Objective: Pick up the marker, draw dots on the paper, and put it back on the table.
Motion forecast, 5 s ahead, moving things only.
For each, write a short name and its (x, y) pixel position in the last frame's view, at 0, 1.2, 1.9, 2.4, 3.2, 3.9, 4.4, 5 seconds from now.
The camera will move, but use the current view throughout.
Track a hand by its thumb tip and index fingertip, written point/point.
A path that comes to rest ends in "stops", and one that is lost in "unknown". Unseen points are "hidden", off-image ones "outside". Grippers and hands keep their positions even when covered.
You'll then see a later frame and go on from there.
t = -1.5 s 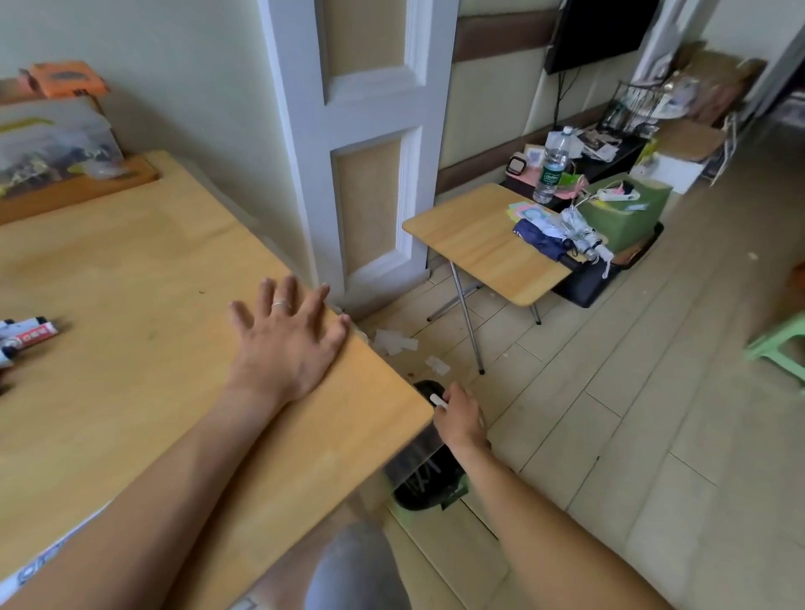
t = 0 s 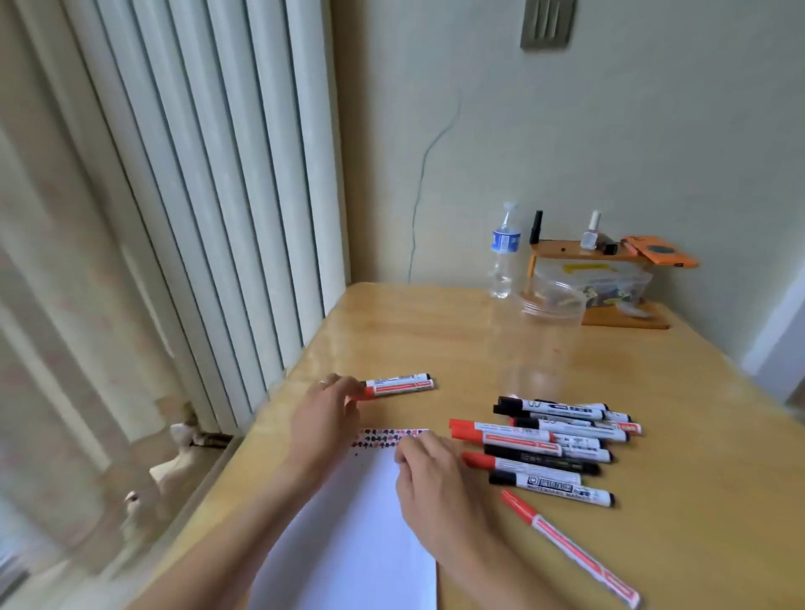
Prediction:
red whiteboard marker: (392, 389) (351, 425) (404, 473) (394, 470) (434, 432) (452, 462) (450, 461) (459, 450)
white paper with dots: (358, 528) (394, 561) (398, 581) (398, 581) (398, 581) (398, 581) (398, 581) (355, 581)
red marker cap: (365, 394) (316, 435) (387, 469) (379, 467) (337, 436) hidden hidden hidden
left hand: (347, 407)/(364, 394) (306, 435)/(314, 431) (389, 466)/(398, 464) (370, 457)/(375, 466) (338, 446)/(342, 438) (328, 439)/(342, 436) (365, 464)/(394, 458) (363, 465)/(403, 455)
right hand: (406, 468)/(401, 469) (393, 510)/(387, 467) (401, 472)/(408, 474) (390, 473)/(400, 475) (446, 435)/(430, 397) (426, 443)/(423, 436) (425, 448)/(426, 432) (432, 449)/(435, 453)

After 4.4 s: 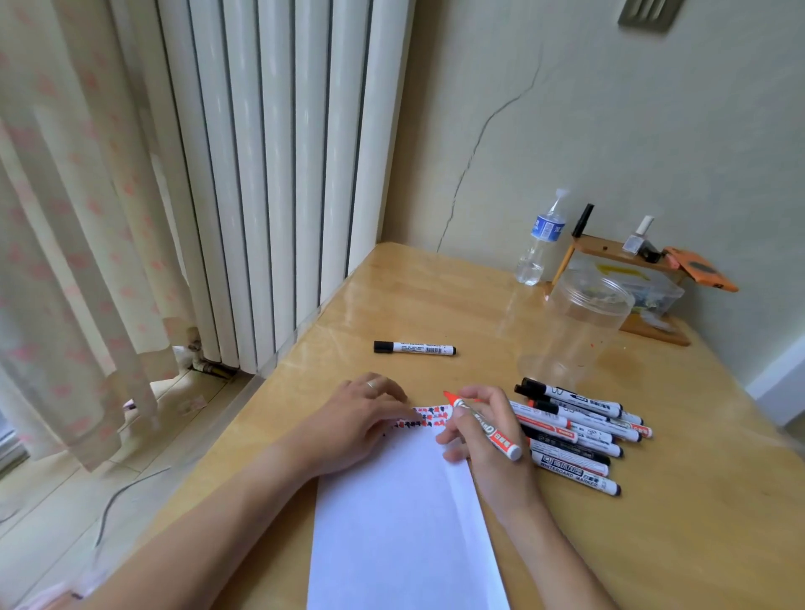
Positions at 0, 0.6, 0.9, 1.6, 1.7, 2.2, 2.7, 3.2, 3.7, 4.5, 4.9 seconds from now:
red whiteboard marker: (484, 426) (491, 419) (487, 418) (485, 417) (486, 417) (484, 416) (486, 417) (488, 419) (462, 424) (445, 418) (447, 428)
white paper with dots: (400, 516) (385, 515) (379, 522) stops
red marker cap: hidden hidden hidden hidden hidden hidden hidden hidden (394, 404) (403, 405) (409, 416)
left hand: (391, 415)/(417, 415) (389, 415)/(426, 414) (388, 412)/(430, 411) (390, 414)/(432, 411) (390, 415)/(431, 411) (388, 416)/(431, 412) (383, 416)/(425, 402) (349, 408)/(388, 407) (395, 407)/(405, 400) (401, 399)/(403, 398) (401, 411)/(407, 408)
right hand: (457, 411)/(457, 397) (457, 413)/(462, 417) (456, 419)/(461, 426) (454, 417)/(459, 425) (455, 418)/(460, 426) (453, 417)/(458, 425) (455, 419)/(462, 427) (455, 413)/(460, 422) (431, 420)/(429, 413) (450, 415)/(443, 414) (433, 436)/(440, 428)

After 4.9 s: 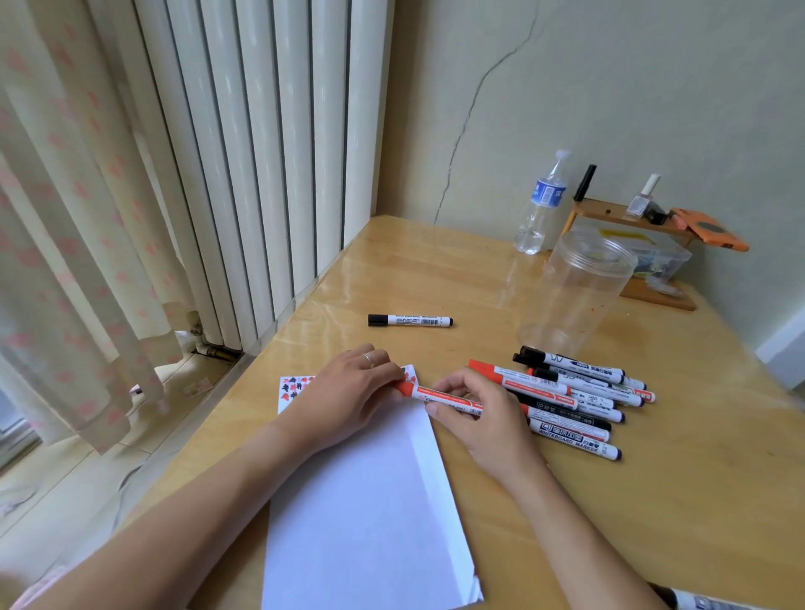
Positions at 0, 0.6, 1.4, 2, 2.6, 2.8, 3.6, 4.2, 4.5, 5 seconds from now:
red whiteboard marker: (440, 397) (436, 400) (437, 393) (462, 401) (533, 395) (537, 397) (553, 407) stops
black-capped white marker: (410, 321) (410, 321) (410, 321) (410, 321) (410, 321) (410, 321) (411, 344) (413, 389) (414, 393) (415, 401)
white paper with dots: (365, 493) (365, 493) (365, 493) (380, 469) (428, 482) (412, 498) stops
red marker cap: (404, 387) (407, 389) (403, 386) (448, 382) (514, 389) hidden hidden (511, 393) stops
black marker cap: (377, 319) (377, 319) (377, 319) (377, 319) (377, 319) (377, 319) (379, 340) (391, 373) (397, 393) (385, 380)
left hand: (395, 383)/(402, 379) (409, 387)/(409, 378) (396, 389)/(402, 362) (394, 399)/(400, 385) (417, 390)/(416, 380) (415, 364)/(417, 366) (379, 333)/(378, 339) (401, 383)/(409, 384) (396, 385)/(407, 396) (404, 388)/(399, 401)
right hand: (428, 406)/(435, 398) (435, 390)/(439, 416) (430, 401)/(439, 395) (459, 396)/(461, 389) (543, 397)/(535, 380) (514, 414)/(500, 386) (458, 382)/(442, 370) (428, 396)/(423, 389) (429, 398)/(424, 388) (410, 403)/(417, 404)

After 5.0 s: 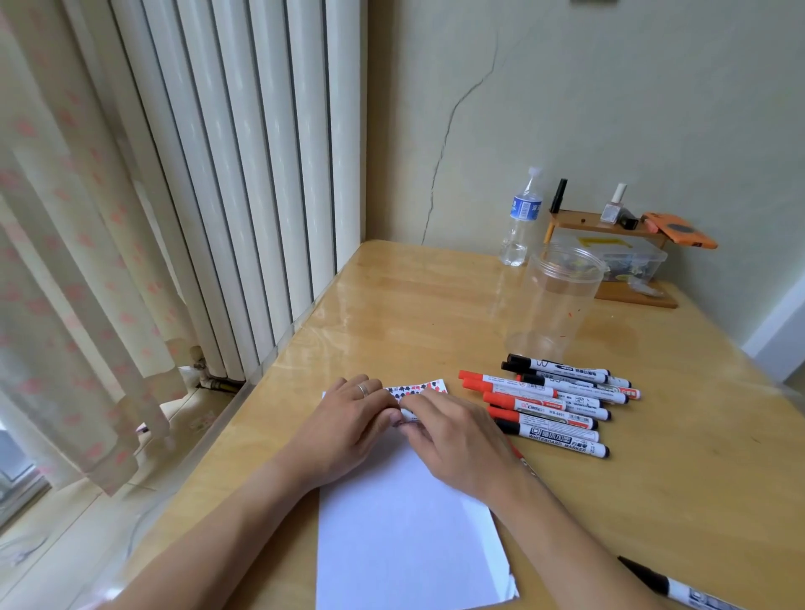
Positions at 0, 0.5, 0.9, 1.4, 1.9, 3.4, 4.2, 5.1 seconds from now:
black-capped white marker: (409, 414) (426, 399) (405, 422) (416, 397) (426, 386) (400, 395) stops
black marker cap: (378, 396) (365, 385) (343, 377) stops
left hand: (397, 402)/(394, 415) (375, 380)/(373, 389) (350, 377)/(355, 377) (350, 388)/(359, 375) (361, 388)/(365, 342) (356, 456)/(348, 397) (361, 463)/(351, 395) (362, 461)/(351, 396)
right hand: (403, 416)/(411, 416) (420, 403)/(420, 398) (371, 464)/(379, 409) (423, 405)/(392, 370) (385, 381)/(385, 378) (364, 405)/(377, 411) stops

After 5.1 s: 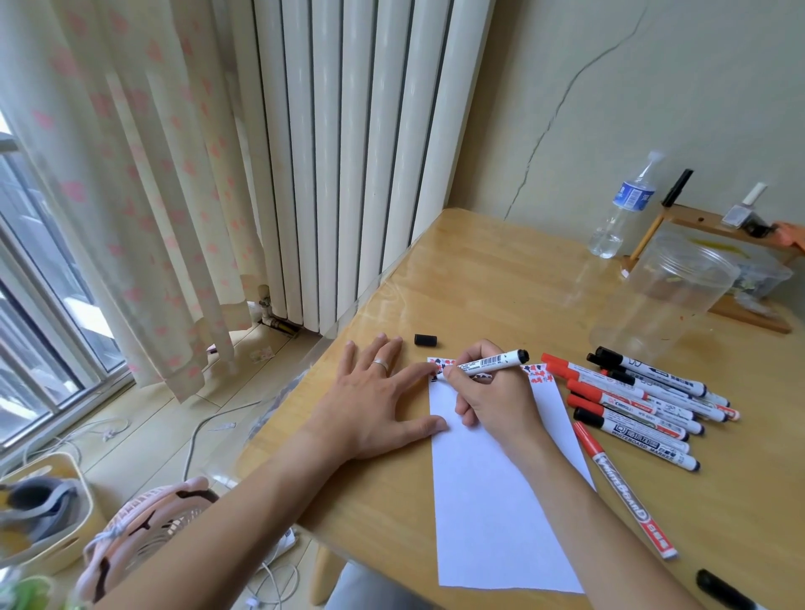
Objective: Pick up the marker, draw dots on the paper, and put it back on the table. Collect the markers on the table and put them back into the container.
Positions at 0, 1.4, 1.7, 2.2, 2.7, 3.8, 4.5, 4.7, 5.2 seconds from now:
black-capped white marker: (485, 365) (506, 358) (508, 360) (493, 356) (485, 377) (570, 375) (609, 391) stops
clear plastic container: (664, 303) (664, 303) (664, 303) (664, 303) (664, 303) (664, 303) (666, 298) (649, 272) (520, 290)
black marker cap: (425, 340) (431, 335) (442, 341) (447, 346) (454, 361) (546, 361) (599, 366) (599, 361) (593, 364)
left hand: (443, 419)/(436, 356) (424, 340)/(436, 332) (436, 346)/(448, 335) (452, 355)/(457, 344) (447, 363)/(462, 358) (515, 351)/(512, 321) (692, 320)/(629, 260) (679, 289)/(615, 236) (539, 308)/(489, 250)
right hand: (450, 367)/(462, 373) (480, 352)/(478, 350) (486, 347)/(481, 353) (504, 342)/(506, 350) (477, 381)/(487, 372) (568, 387)/(586, 383) (601, 391)/(609, 389) stops

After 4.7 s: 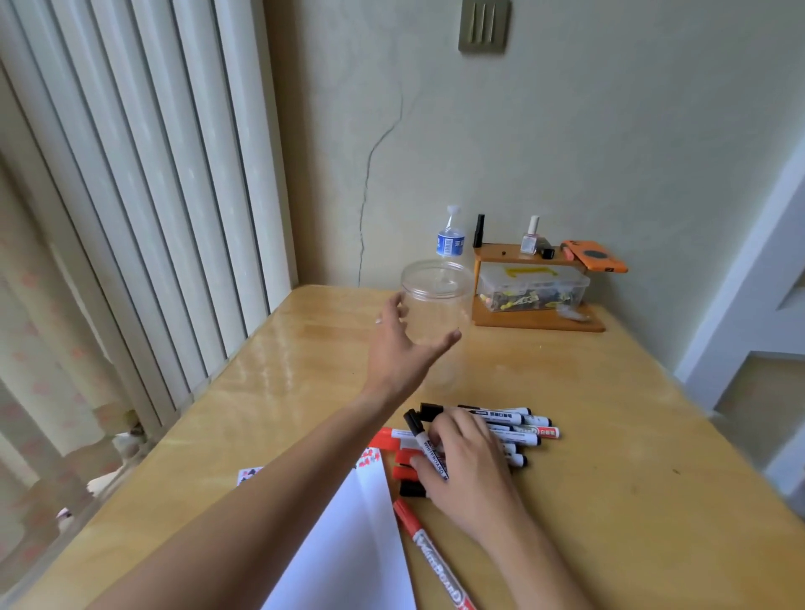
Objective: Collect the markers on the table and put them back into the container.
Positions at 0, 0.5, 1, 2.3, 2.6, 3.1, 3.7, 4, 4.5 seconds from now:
black-capped white marker: (428, 447) (427, 448) (459, 403) hidden hidden hidden hidden hidden hidden
clear plastic container: (435, 322) (288, 382) (299, 403) (313, 407) (315, 405) (315, 403) (311, 407) stops
bunch of black-capped markers: (484, 416) (484, 416) (482, 415) (446, 409) (448, 398) (438, 344) (372, 268) (319, 348) (323, 386)
black marker cap: (414, 421) (409, 426) (443, 396) hidden hidden hidden hidden hidden hidden
left hand: (459, 333)/(404, 294) (309, 397)/(253, 347) (320, 446)/(268, 375) (331, 452)/(277, 372) (331, 453)/(278, 372) (331, 454)/(278, 372) (329, 465)/(269, 372) (327, 459)/(267, 369) (329, 459)/(271, 370)
right hand: (418, 456)/(436, 450) (418, 457)/(433, 453) (426, 421)/(457, 399) (419, 432)/(428, 416) (439, 428)/(432, 402) (401, 348)/(418, 344) (338, 228)/(350, 238) (266, 334)/(277, 332) (287, 346)/(291, 347)

